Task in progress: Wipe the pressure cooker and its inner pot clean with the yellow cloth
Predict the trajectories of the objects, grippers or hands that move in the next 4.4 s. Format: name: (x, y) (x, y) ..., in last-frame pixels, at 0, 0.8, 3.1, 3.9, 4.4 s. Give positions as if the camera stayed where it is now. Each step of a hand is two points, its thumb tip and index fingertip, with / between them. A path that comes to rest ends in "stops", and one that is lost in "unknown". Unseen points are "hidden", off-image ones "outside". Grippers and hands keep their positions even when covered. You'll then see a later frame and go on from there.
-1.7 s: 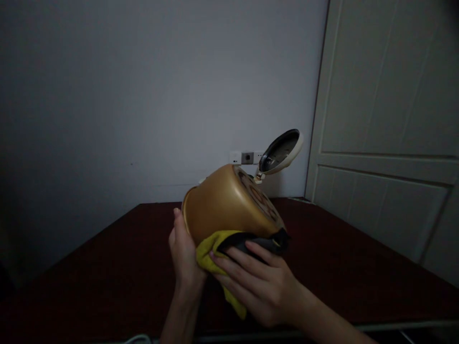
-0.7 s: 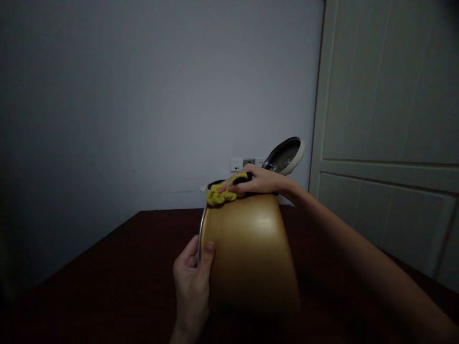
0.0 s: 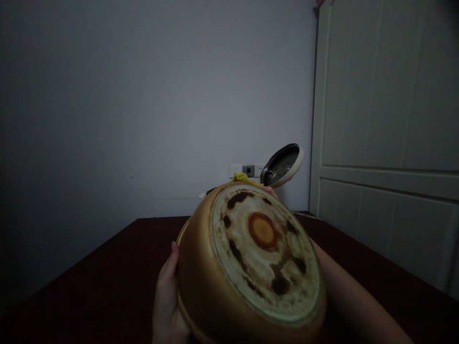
gold inner pot: (250, 264) (236, 256) (242, 260) hidden hidden
yellow and grey cloth: (245, 180) (289, 214) (250, 182) (329, 254) (260, 276)
right hand: (259, 183)/(241, 186) (297, 237)/(284, 217) (265, 196)/(250, 195) (320, 295)/(309, 263) outside

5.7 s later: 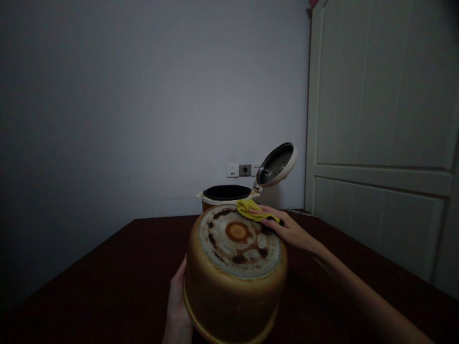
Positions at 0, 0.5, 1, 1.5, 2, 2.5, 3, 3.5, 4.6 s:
gold inner pot: (235, 272) (228, 272) (244, 274) (219, 262) (216, 259) (217, 259) (214, 257) (211, 249) (237, 256)
yellow and grey cloth: (255, 212) (256, 228) (216, 224) (234, 222) (236, 218) (244, 224) (246, 236) (251, 236) (270, 284)
left hand: (200, 257)/(209, 247) (194, 264)/(197, 246) (208, 255)/(216, 247) (185, 255)/(193, 244) (184, 252)/(192, 240) (187, 249)/(192, 238) (181, 247)/(187, 233) (178, 239)/(180, 227) (233, 258)/(221, 255)
right hand: (262, 220)/(249, 211) (267, 252)/(246, 231) (213, 259)/(197, 225) (240, 253)/(224, 221) (240, 246)/(227, 216) (246, 249)/(235, 219) (245, 270)/(235, 227) (249, 264)/(245, 228) (272, 240)/(254, 249)

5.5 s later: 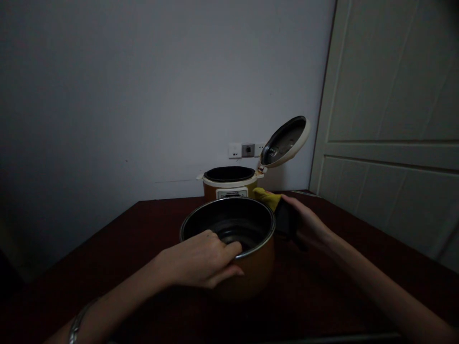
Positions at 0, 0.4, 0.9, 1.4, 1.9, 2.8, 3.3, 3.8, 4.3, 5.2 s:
gold inner pot: (229, 244) (230, 243) (232, 242) (235, 242) (237, 243) (239, 250) (241, 247) (241, 244) (241, 247) (238, 248)
yellow and grey cloth: (276, 207) (270, 211) (269, 214) (270, 215) (271, 219) (262, 224) (220, 268) (202, 256) (224, 267) (271, 237)
left hand: (238, 272)/(232, 261) (241, 277)/(237, 268) (245, 280)/(241, 269) (248, 279)/(243, 268) (250, 280)/(247, 269) (210, 212)/(216, 214) (208, 211)/(213, 210) (209, 209)/(214, 212) (206, 214)/(212, 217) (209, 212)/(213, 217)
right hand: (283, 194)/(266, 195) (261, 209)/(258, 195) (262, 212)/(258, 196) (264, 215)/(259, 200) (265, 217)/(260, 208) (266, 233)/(256, 234) (218, 249)/(210, 236) (196, 273)/(208, 253) (230, 280)/(232, 268) (279, 242)/(274, 239)

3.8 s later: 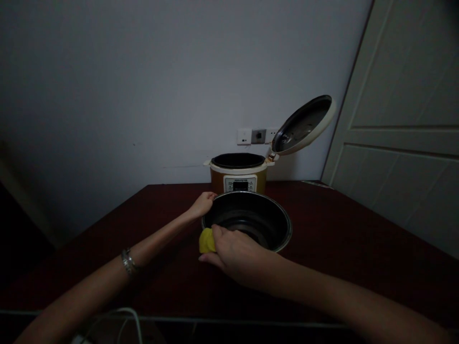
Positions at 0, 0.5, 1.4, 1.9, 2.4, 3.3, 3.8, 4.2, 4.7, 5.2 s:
yellow and grey cloth: (209, 243) (232, 260) (291, 253) (248, 204) (278, 251) (217, 197) (269, 245) (243, 203) (252, 205) (223, 236)
left hand: (215, 196)/(221, 199) (213, 200)/(219, 204) (216, 199)/(220, 204) (219, 196)/(221, 200) (216, 198)/(220, 199) (217, 259)/(218, 209) (215, 258)/(220, 211) (211, 250)/(215, 206) (213, 249)/(218, 207) (213, 249)/(219, 211)
right hand: (203, 259)/(215, 240) (237, 267)/(239, 256) (292, 235)/(285, 231) (257, 196)/(241, 198) (282, 241)/(271, 244) (216, 198)/(215, 191) (280, 239)/(261, 239) (242, 200)/(236, 203) (254, 201)/(248, 204) (232, 239)/(224, 233)

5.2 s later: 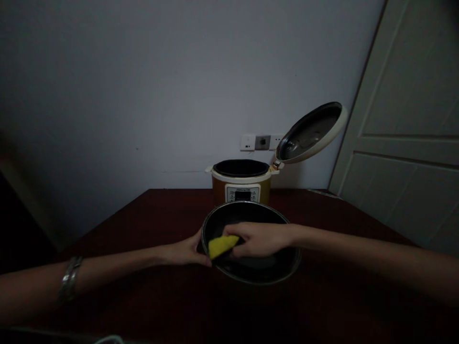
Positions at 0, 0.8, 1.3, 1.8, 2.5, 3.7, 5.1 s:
gold inner pot: (250, 253) (249, 255) (249, 255) (249, 253) (250, 256) (245, 143) (244, 166)
yellow and grey cloth: (224, 247) (304, 206) (318, 263) stops
left hand: (211, 267)/(219, 223) (195, 231)/(201, 228) (214, 210)/(203, 224) (216, 219)/(199, 228) (209, 215)/(195, 228) (218, 127)/(212, 128) (225, 154)/(217, 155)
right hand: (232, 259)/(223, 251) (312, 217)/(294, 201) (317, 255)/(301, 244) (285, 227)/(282, 221) (290, 223)/(284, 218) (275, 120)/(278, 119) (267, 153)/(269, 155)

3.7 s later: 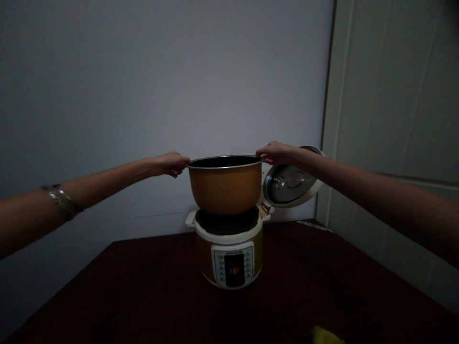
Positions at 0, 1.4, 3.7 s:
gold inner pot: (225, 184) (227, 209) (229, 217)
left hand: (193, 165)/(186, 166) (204, 195)/(194, 196) (175, 213)/(175, 219)
right hand: (258, 158)/(261, 158) (252, 193)/(255, 195) (368, 200)/(366, 189)

